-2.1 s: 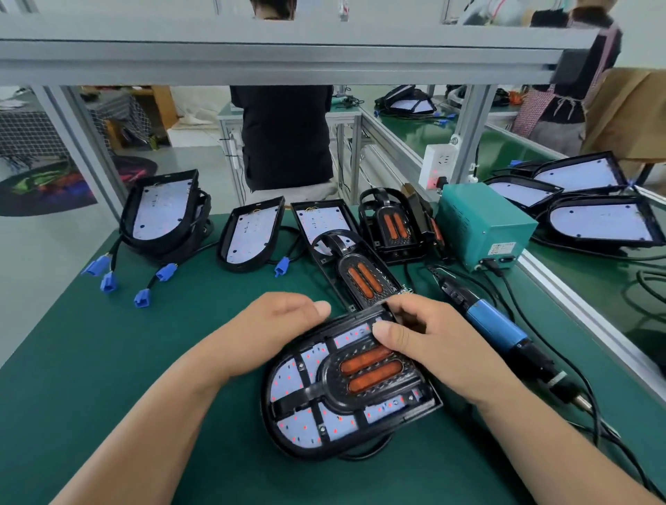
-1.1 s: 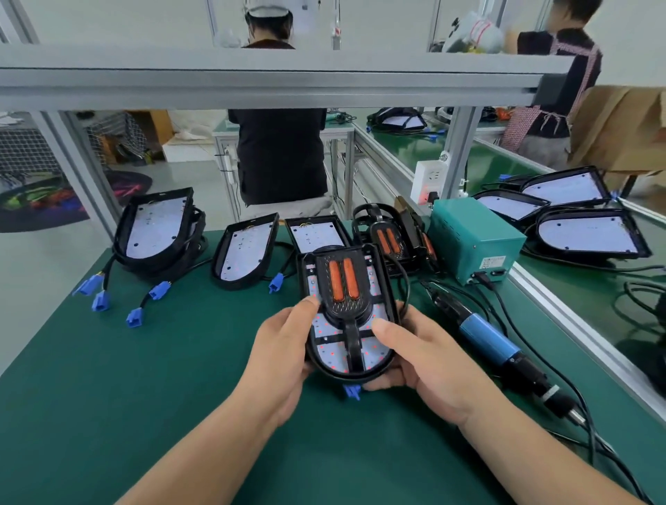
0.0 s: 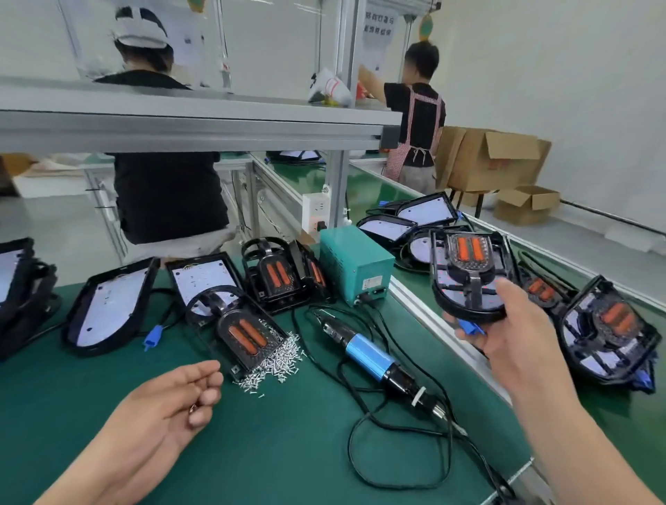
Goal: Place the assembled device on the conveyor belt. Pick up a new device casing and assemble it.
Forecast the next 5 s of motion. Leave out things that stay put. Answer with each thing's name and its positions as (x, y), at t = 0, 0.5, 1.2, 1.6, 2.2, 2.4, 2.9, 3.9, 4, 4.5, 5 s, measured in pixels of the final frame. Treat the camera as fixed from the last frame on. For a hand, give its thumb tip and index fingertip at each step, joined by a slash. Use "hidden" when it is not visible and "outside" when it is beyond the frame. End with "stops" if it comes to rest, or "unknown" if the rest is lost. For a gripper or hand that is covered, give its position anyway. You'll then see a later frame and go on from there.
assembled black lamp with orange strips: (471, 273) (556, 276) (569, 281) (565, 285) hidden hidden hidden hidden hidden hidden hidden
black casing with white LED board and cable: (111, 306) (111, 306) (111, 306) (111, 306) (111, 306) (111, 306) (109, 304) (126, 443) (130, 457) (124, 494) (118, 501)
black lamp cover with orange strips: (239, 331) (239, 331) (239, 331) (239, 331) (239, 331) (239, 331) (239, 331) (239, 331) (239, 331) (232, 331) (243, 316)
left hand: (203, 397)/(222, 373) (199, 382)/(215, 369) (205, 392)/(222, 373) (205, 379)/(219, 369) (174, 375)/(191, 360) (139, 368)/(144, 363) (95, 372)/(99, 368) (101, 360)/(43, 399) (121, 375)/(65, 408) (131, 400)/(101, 429) (126, 400)/(110, 424)
right hand: (492, 282)/(461, 283) (577, 272)/(550, 281) (569, 316)/(591, 333) (561, 322)/(588, 306) (241, 349)/(238, 365) (140, 338)/(140, 352) (116, 311)/(129, 316) (139, 468)/(173, 460) (148, 484)/(176, 480) (221, 356)/(248, 301) (246, 350)/(257, 282)

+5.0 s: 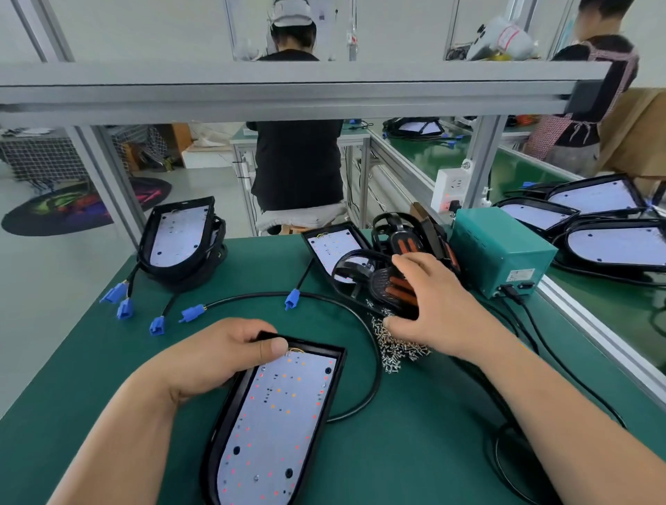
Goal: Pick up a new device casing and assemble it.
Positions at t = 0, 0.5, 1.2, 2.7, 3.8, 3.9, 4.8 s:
black casing with white LED board and cable: (277, 422) (281, 429) (305, 441) (308, 435) (338, 416) (337, 417) (357, 428)
black lamp cover with orange strips: (383, 287) (379, 298) (420, 301) (397, 320) (368, 400) (361, 405) (367, 419)
black casing with white LED board and cable: (339, 253) (339, 253) (331, 254) (331, 266) stops
left hand: (289, 342)/(273, 358) (303, 357)/(293, 366) (329, 363)/(333, 364) (301, 391)/(277, 387) (314, 308)/(333, 358) (319, 310)/(338, 360) (353, 368)/(351, 378)
right hand: (384, 321)/(395, 256) (381, 326)/(371, 280) (321, 296)/(301, 297) (387, 316)/(371, 282) (410, 449)/(359, 370) (402, 456)/(349, 379) (403, 346)/(389, 322)

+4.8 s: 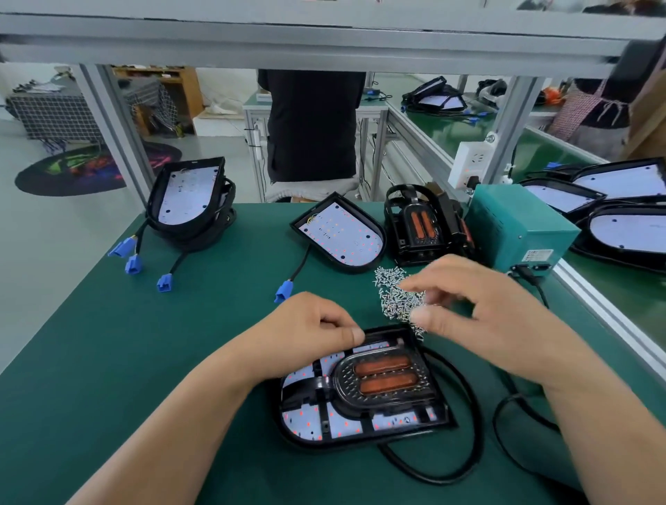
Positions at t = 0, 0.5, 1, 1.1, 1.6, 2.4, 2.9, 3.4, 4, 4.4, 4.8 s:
blue and black electric screwdriver: (526, 327) (525, 329) (552, 269) (548, 250) (474, 241) (465, 260) (463, 261) (464, 256) (466, 258) (467, 259) (461, 255)
left hand: (358, 335)/(356, 344) (329, 315)/(350, 324) (337, 295)/(343, 301) (337, 294)/(349, 298) (351, 316)/(359, 313) (351, 316)/(354, 323) (352, 316)/(353, 324) (353, 316)/(354, 325) (352, 315)/(357, 322) stops
right hand: (413, 313)/(399, 290) (496, 339)/(529, 332) (544, 248)/(528, 246) (540, 221)/(512, 222) (464, 207)/(466, 217) (462, 227)/(456, 232) (458, 227)/(455, 231) (461, 223)/(456, 215) (466, 225)/(458, 221) (467, 226)/(458, 223) (458, 219)/(455, 224)

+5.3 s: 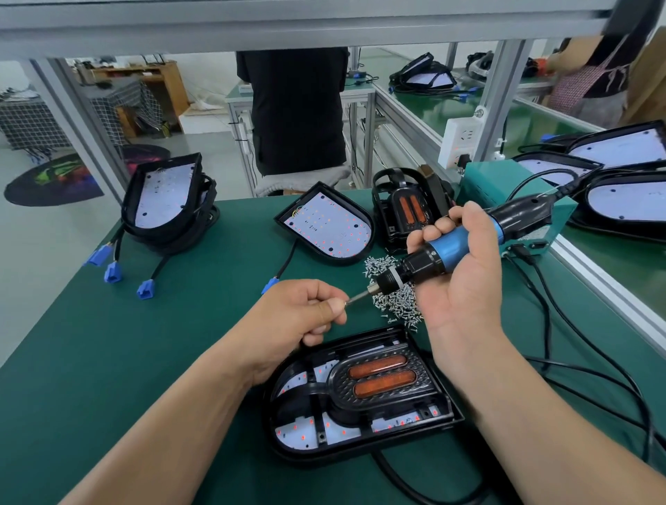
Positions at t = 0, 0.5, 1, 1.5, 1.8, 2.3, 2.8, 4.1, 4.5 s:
blue and black electric screwdriver: (458, 246) (475, 242) (463, 246) (458, 241) (452, 240) (449, 239) (450, 240) (482, 229) (474, 235)
left hand: (335, 307)/(342, 310) (337, 307)/(349, 313) (353, 314)/(359, 315) (353, 313)/(357, 313) (353, 320)/(358, 318) (350, 317)/(352, 320) (349, 306)/(345, 311) (353, 339)/(348, 346) (353, 339)/(347, 345)
right hand: (457, 205)/(452, 216) (482, 201)/(472, 211) (463, 206)/(457, 213) (458, 201)/(453, 204) (450, 199)/(448, 206) (452, 196)/(445, 201) (445, 204)/(443, 201) (476, 187)/(459, 194) (463, 191)/(448, 197)

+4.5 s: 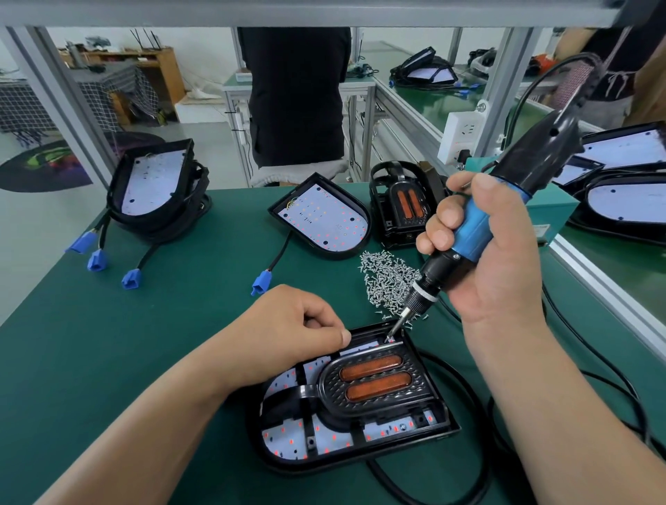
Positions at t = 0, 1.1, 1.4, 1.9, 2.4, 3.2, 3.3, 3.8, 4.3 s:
blue and black electric screwdriver: (476, 229) (421, 216) (429, 226) (473, 239) (462, 242) (472, 235) (472, 234) (463, 232) (456, 229)
left hand: (345, 335)/(339, 342) (349, 335)/(341, 341) (348, 333)/(338, 344) (304, 301)/(328, 291) (320, 277)/(328, 293) (331, 304)/(341, 297) (334, 306)/(342, 300) (336, 312)/(347, 302) (337, 314)/(346, 304)
right hand: (466, 182)/(449, 189) (377, 220)/(387, 212) (393, 225)/(379, 200) (471, 197)/(464, 204) (461, 201)/(452, 207) (473, 192)/(466, 200) (476, 191)/(466, 198) (466, 189)/(459, 196) (458, 184)/(454, 196)

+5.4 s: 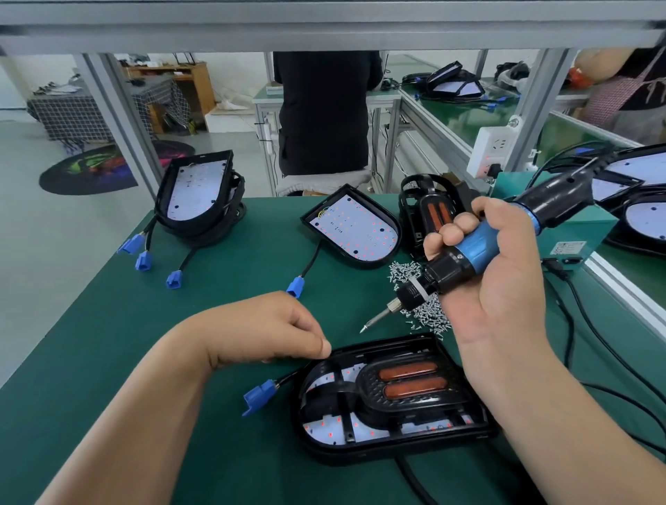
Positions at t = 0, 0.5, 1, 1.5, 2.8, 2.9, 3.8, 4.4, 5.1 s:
black casing with white LED board and cable: (390, 400) (393, 415) (394, 414) (394, 411) (394, 399) stops
black lamp cover with orange strips: (399, 387) (404, 406) (405, 403) (404, 401) (403, 390) stops
blue and black electric screwdriver: (481, 246) (437, 265) (438, 266) (424, 270) (482, 253) (484, 252) (498, 247) (483, 249) (522, 249)
left hand: (330, 350)/(307, 362) (335, 352)/(324, 362) (338, 353)/(332, 362) (338, 353)/(328, 365) (345, 300)/(344, 306) (349, 297)/(352, 309) (365, 320)/(369, 313) (373, 326)/(375, 313) (363, 313)/(362, 328)
right hand: (475, 204)/(476, 208) (415, 236)/(416, 219) (415, 238)/(414, 221) (391, 254)/(386, 229) (478, 219)/(474, 212) (481, 216)/(477, 210) (501, 208)/(495, 204) (488, 202)/(480, 212) (544, 199)/(513, 212)

